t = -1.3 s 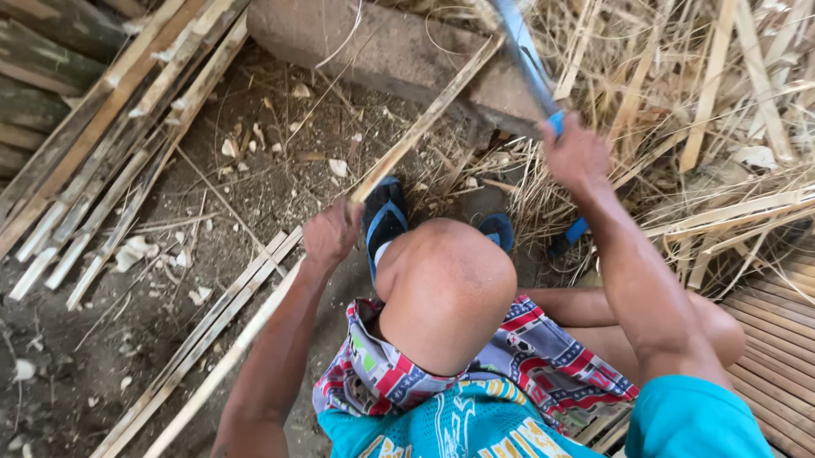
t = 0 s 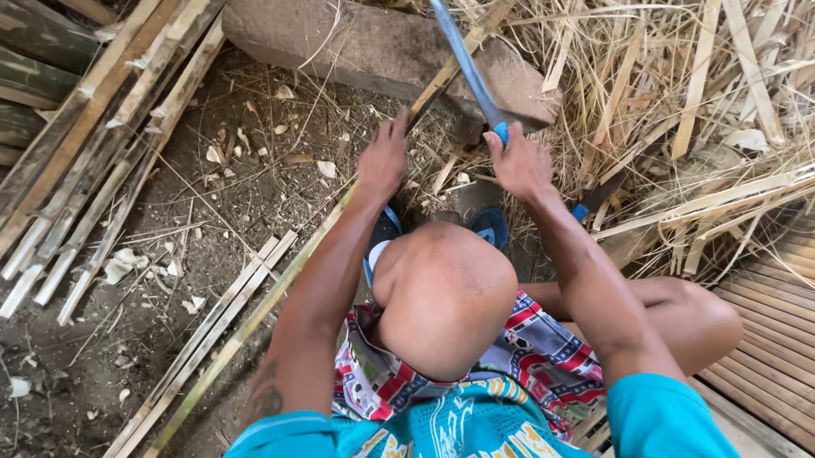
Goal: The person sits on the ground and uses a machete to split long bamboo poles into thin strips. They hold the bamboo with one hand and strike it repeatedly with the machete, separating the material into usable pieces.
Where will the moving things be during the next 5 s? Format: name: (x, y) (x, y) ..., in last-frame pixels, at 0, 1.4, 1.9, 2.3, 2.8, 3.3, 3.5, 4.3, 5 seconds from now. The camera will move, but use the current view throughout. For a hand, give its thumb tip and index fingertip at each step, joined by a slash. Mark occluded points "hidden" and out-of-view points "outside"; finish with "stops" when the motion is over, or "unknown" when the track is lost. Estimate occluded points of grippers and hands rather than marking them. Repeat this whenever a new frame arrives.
machete with blue handle: (469, 70) (437, 92) (385, 184) (442, 97) (412, 97) (516, 35) (509, 38) (384, 168) (475, 68)
long thin bamboo strip: (329, 226) (329, 241) (327, 241) (319, 238) (324, 221) (333, 214) (361, 177) (332, 214) (326, 225)
left hand: (401, 143)/(400, 110) (359, 211)/(355, 214) (366, 205)/(354, 198) (341, 217)/(331, 210) (360, 190)/(353, 189) (360, 206)/(344, 203) (404, 154)/(393, 143) (370, 176)/(353, 178) (377, 183)/(357, 185)
right hand: (488, 135)/(508, 140) (483, 149)/(506, 145) (456, 183)/(479, 166) (503, 158)/(526, 142) (455, 171)/(474, 161) (538, 111)/(562, 98) (529, 119)/(547, 116) (454, 193)/(472, 180) (508, 136)/(533, 137)

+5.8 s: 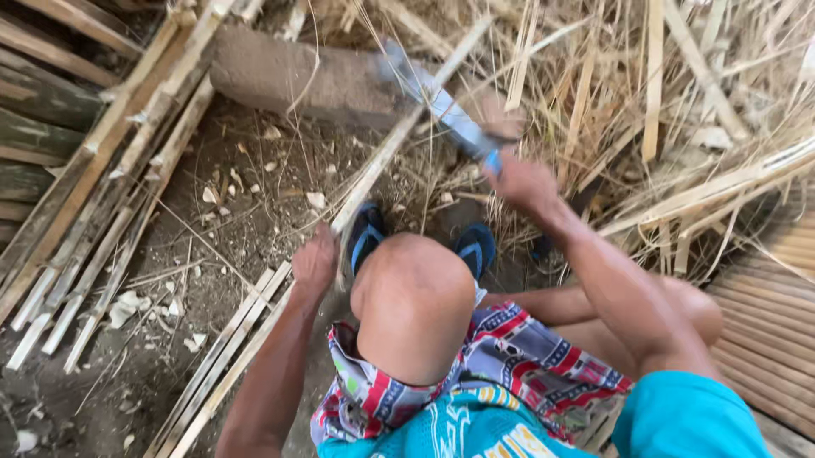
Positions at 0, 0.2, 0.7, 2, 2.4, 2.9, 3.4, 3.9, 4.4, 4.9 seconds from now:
machete with blue handle: (446, 108) (548, 68) (423, 123) (368, 196) (441, 92) (439, 89) (425, 150) (423, 199) (384, 155) (467, 69)
long thin bamboo strip: (312, 261) (311, 261) (318, 250) (320, 246) (310, 260) (327, 248) (313, 261) (313, 261) (325, 256) (318, 264)
left hand: (336, 235)/(322, 228) (334, 239)/(321, 232) (345, 221)/(336, 231) (358, 207)/(353, 216) (342, 228)/(337, 249) (344, 232)/(342, 250) (319, 169)/(328, 167) (294, 157)/(313, 156) (353, 215)/(356, 218) (343, 240)/(339, 245)
right hand: (487, 168)/(503, 169) (540, 123)/(557, 131) (486, 166)/(503, 166) (434, 206)/(454, 199) (483, 143)/(502, 151) (483, 162)/(500, 158) (478, 200)/(496, 193) (479, 223)/(493, 204) (443, 194)/(462, 179) (498, 134)/(515, 145)

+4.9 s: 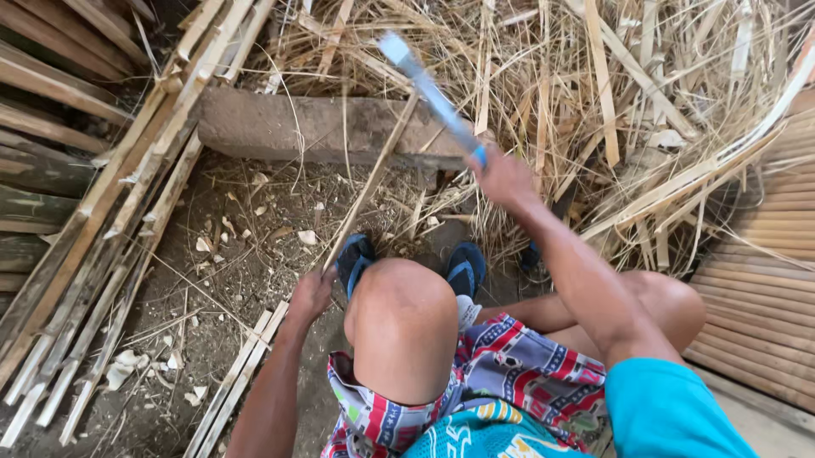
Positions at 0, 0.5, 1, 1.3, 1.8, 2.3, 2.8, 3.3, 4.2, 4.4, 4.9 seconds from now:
machete with blue handle: (436, 99) (482, 75) (377, 180) (369, 212) (371, 204) (406, 142) (462, 85) (429, 125) (308, 180) (303, 171) (259, 99)
long thin bamboo strip: (308, 295) (313, 296) (314, 285) (314, 291) (323, 286) (323, 277) (310, 290) (285, 301) outside (240, 397) (240, 397)
left hand: (332, 270)/(328, 275) (339, 262)/(333, 254) (338, 251)/(331, 250) (336, 263)/(330, 262) (342, 256)/(336, 270) (354, 231)/(352, 234) (338, 250)/(332, 244) (329, 247)/(321, 240) (306, 303)/(301, 299) (282, 292)/(272, 285) (161, 161)/(126, 143)
right hand: (470, 155)/(487, 164) (505, 134)/(519, 141) (433, 212)/(452, 199) (423, 236)/(441, 219) (430, 229)/(446, 220) (448, 182)/(466, 183) (481, 142)/(490, 157) (456, 179)/(458, 203) (363, 222)/(385, 216) (357, 214)/(366, 208) (308, 158)/(320, 157)

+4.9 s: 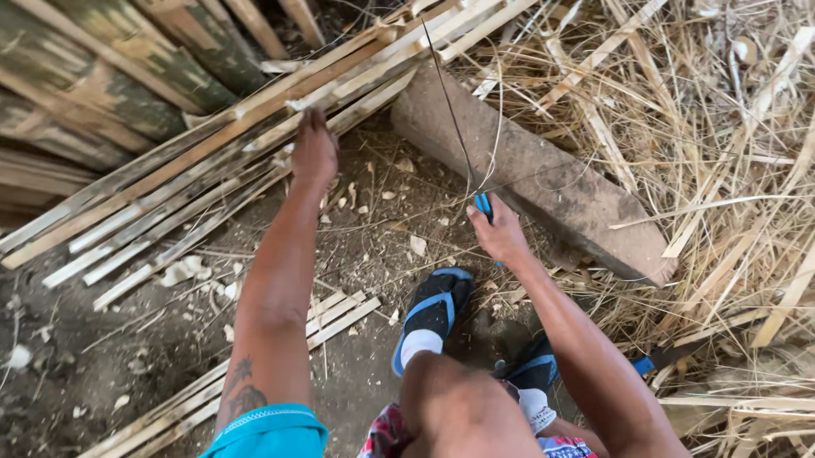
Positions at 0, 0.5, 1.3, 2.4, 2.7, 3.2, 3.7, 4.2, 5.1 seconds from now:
machete with blue handle: (458, 134) (474, 160) (631, 226) (588, 249) (565, 253) (567, 237) (578, 225) (498, 262) (590, 195)
long bamboo slat with nodes: (299, 137) (313, 152) (580, 250) (521, 241) (515, 258) (514, 266) (512, 259) (509, 252) (482, 257)
left hand: (334, 135)/(316, 108) (338, 138)/(328, 136) (586, 225)/(578, 187) (462, 286)/(461, 283) (459, 303)/(461, 307) (468, 297)/(463, 311) (452, 305)/(447, 320) (465, 290)/(460, 303) (432, 301)/(428, 306)
right hand: (472, 209)/(480, 211) (484, 234)/(491, 239) (592, 304)/(596, 310) (576, 325)/(591, 313) (578, 328)/(592, 320) (601, 302)/(615, 310) (599, 288)/(612, 294) (556, 309)/(572, 306) (611, 274)/(616, 279)

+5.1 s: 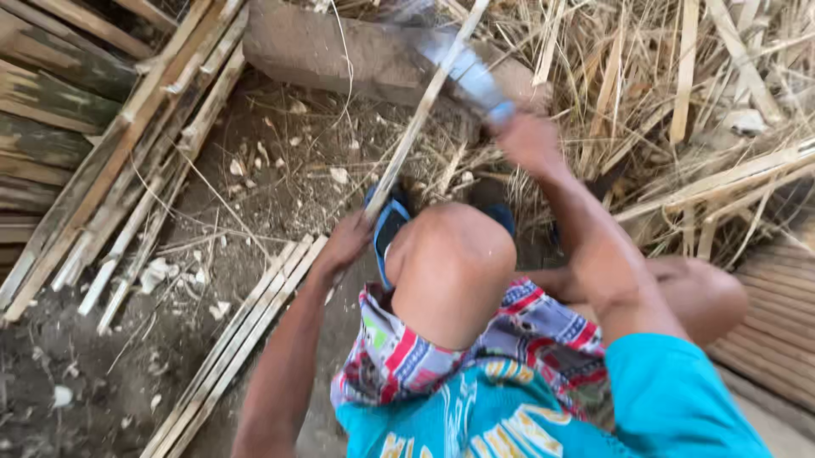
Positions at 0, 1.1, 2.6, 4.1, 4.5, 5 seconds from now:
machete with blue handle: (458, 66) (412, 145) (394, 173) (446, 88) (476, 75) (429, 117)
long bamboo slat with nodes: (395, 165) (399, 179) (421, 164) (415, 162) (421, 167) (431, 152)
left hand: (366, 222)/(369, 231) (388, 193)/(394, 210) (404, 194)/(404, 214) (408, 175)/(408, 184) (376, 223)/(378, 241) (403, 207)/(403, 214)
right hand: (504, 130)/(515, 135) (464, 184)/(484, 178) (460, 196)/(478, 180) (472, 153)/(493, 154) (508, 131)/(526, 134) (484, 156)/(501, 149)

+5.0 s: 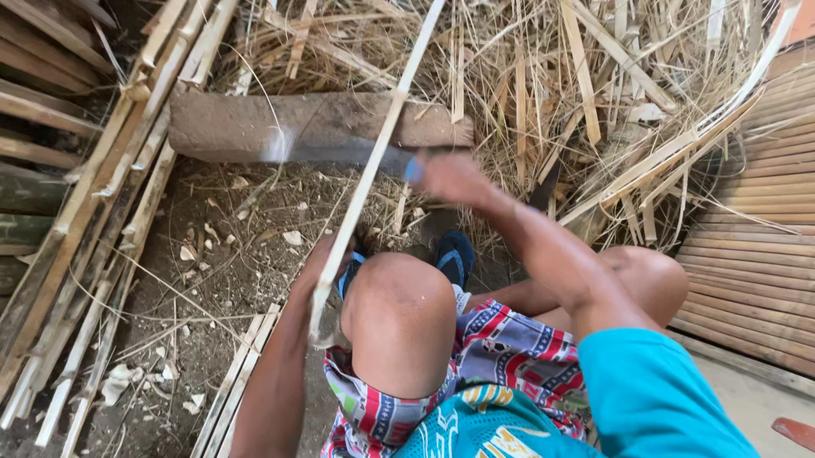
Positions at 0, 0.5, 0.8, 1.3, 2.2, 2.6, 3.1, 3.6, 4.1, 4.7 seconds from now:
machete with blue handle: (350, 154) (370, 110) (383, 125) (346, 175) (389, 126) (401, 126) (367, 137) (374, 127) (396, 107) (393, 114)
long bamboo slat with nodes: (364, 184) (358, 188) (365, 191) (367, 182) (375, 194) (371, 196) (370, 191) (361, 206) (376, 192) (362, 191)
left hand: (349, 244)/(351, 250) (344, 260)/(347, 260) (329, 298)/(333, 304) (360, 209)/(367, 222) (350, 238)/(351, 250) (335, 279)/(334, 281) (365, 205)/(371, 220) (343, 248)/(346, 263) (346, 236)/(346, 248) (337, 248)/(341, 255)
right hand: (411, 181)/(427, 170) (417, 166)/(435, 159) (425, 162)/(447, 155) (415, 191)/(428, 190) (442, 160)/(460, 155) (442, 160)/(461, 156) (422, 183)/(440, 181) (426, 175)/(444, 166) (437, 161)/(460, 138) (441, 151)/(460, 145)

